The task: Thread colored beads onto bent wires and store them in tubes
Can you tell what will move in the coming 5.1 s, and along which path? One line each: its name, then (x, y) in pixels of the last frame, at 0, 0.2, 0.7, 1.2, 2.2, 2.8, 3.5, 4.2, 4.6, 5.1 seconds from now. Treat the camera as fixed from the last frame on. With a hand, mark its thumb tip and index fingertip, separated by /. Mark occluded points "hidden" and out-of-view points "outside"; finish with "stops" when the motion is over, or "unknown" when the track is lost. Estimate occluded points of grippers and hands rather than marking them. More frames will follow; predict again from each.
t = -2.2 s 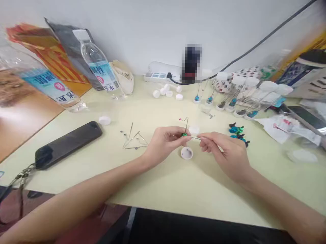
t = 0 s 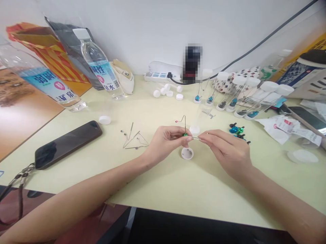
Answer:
bent wire with green fitting and red bead: (185, 129) (186, 131) (185, 131) (183, 129) (187, 130) (187, 132) (179, 127) (175, 122) (180, 125) (178, 124)
green bead with black knob: (240, 131) (240, 131) (240, 131) (240, 131) (240, 131) (240, 131) (240, 131) (233, 127) (230, 125) (209, 137)
left hand: (194, 140)/(194, 140) (194, 141)/(195, 140) (193, 140)/(194, 139) (192, 138)/(193, 137) (192, 141)/(194, 138) (194, 144)/(195, 141) (183, 126)/(187, 124) (176, 119)/(181, 122) (184, 127)/(185, 126) (182, 124)/(182, 121)
right hand: (209, 141)/(200, 141) (210, 139)/(200, 140) (202, 140)/(195, 136) (202, 144)/(195, 136) (206, 141)/(201, 142) (211, 140)/(202, 146) (200, 140)/(200, 141) (235, 119)/(236, 121) (233, 123)/(229, 126) (210, 134)/(210, 139)

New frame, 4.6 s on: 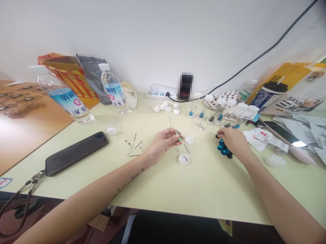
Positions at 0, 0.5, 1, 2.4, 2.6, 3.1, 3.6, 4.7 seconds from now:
bent wire with green fitting and red bead: (177, 135) (176, 134) (178, 137) (183, 146) (183, 145) (184, 145) (183, 142) (184, 145)
green bead with black knob: (218, 136) (201, 145) (200, 148) (192, 147) (192, 147) (192, 146) (194, 149) (192, 146)
left hand: (181, 136)/(181, 136) (179, 134)/(179, 132) (179, 136)/(179, 133) (188, 149)/(187, 146) (187, 148)/(186, 145) (187, 147)/(187, 145) (185, 142)/(184, 140) (187, 148)/(186, 144)
right hand: (221, 134)/(219, 137) (203, 143)/(203, 147) (200, 149)/(200, 150) (191, 159)/(194, 157) (188, 159)/(195, 157) (193, 152)/(195, 151) (194, 154)/(191, 146) (195, 156)/(193, 152)

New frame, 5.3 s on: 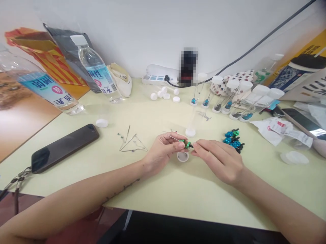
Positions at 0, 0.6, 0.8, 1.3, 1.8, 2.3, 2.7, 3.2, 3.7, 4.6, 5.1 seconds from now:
left hand: (186, 145)/(187, 140) (187, 150)/(185, 142) (187, 151)/(187, 143) (187, 152)/(188, 143) (189, 154)/(190, 145) (185, 143)/(184, 137) (187, 148)/(186, 140) (184, 141)/(183, 135) stops
right hand: (198, 153)/(194, 151) (195, 153)/(194, 149) (195, 153)/(195, 150) (196, 146)/(192, 146) (198, 140)/(194, 144) (192, 147)/(193, 141) (196, 145)/(189, 155) (194, 149)/(194, 141) (193, 150)/(192, 142) (190, 151)/(190, 143) (194, 148)/(195, 148)

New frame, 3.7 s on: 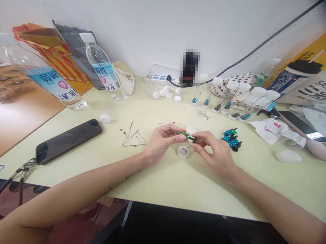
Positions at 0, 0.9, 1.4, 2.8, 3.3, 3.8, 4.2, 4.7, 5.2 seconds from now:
right hand: (193, 146)/(192, 138) (190, 146)/(190, 139) (194, 143)/(194, 144) (212, 148)/(193, 132) (214, 145)/(197, 128) (205, 146)/(190, 137) (209, 146)/(195, 129) (206, 146)/(194, 131) (205, 147)/(192, 133)

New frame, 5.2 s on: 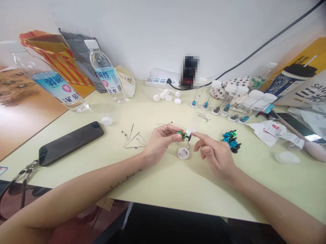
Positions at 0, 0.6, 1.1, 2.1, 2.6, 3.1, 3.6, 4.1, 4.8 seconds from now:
right hand: (205, 148)/(192, 135) (205, 148)/(193, 133) (203, 148)/(191, 138) (200, 151)/(190, 136) (201, 153)/(191, 134) (205, 149)/(192, 133) (205, 148)/(192, 137) (198, 150)/(188, 143) (199, 152)/(189, 132)

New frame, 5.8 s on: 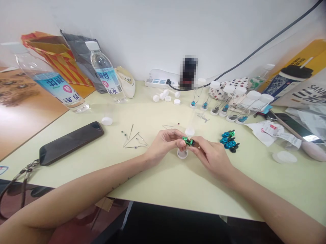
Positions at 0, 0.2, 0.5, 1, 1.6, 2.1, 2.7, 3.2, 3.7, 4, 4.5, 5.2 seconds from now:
bent wire with green fitting and red bead: (183, 138) (184, 140) (183, 140) (183, 140) (172, 122) (171, 119) (166, 116) (167, 106) (221, 88) (211, 90) (199, 106) hidden
small metal hex key: hidden hidden hidden hidden (187, 142) (189, 141) (209, 108) (221, 91) (246, 56) (231, 60) (213, 99) (198, 106)
green bead with black knob: (191, 142) (191, 143) (191, 144) (190, 143) (177, 129) (174, 127) (169, 122) (168, 111) (221, 96) (208, 96) (197, 112) hidden
left hand: (187, 143)/(188, 141) (189, 145)/(187, 143) (189, 147)/(187, 143) (189, 147)/(188, 142) (176, 126)/(180, 124) (174, 124)/(176, 121) (168, 120)/(171, 118) (169, 111)/(174, 106) (233, 84)/(225, 94) (217, 88)/(216, 94) (202, 122)/(200, 111) (194, 117)/(191, 106)
right hand: (191, 147)/(189, 145) (191, 147)/(190, 147) (191, 148)/(193, 157) (190, 147)/(189, 154) (203, 131)/(201, 136) (195, 142)/(194, 143) (212, 107)/(210, 110) (209, 86)/(205, 91) (274, 55)/(228, 80) (244, 63)/(230, 86) (206, 85)/(203, 98) (201, 103)/(194, 109)

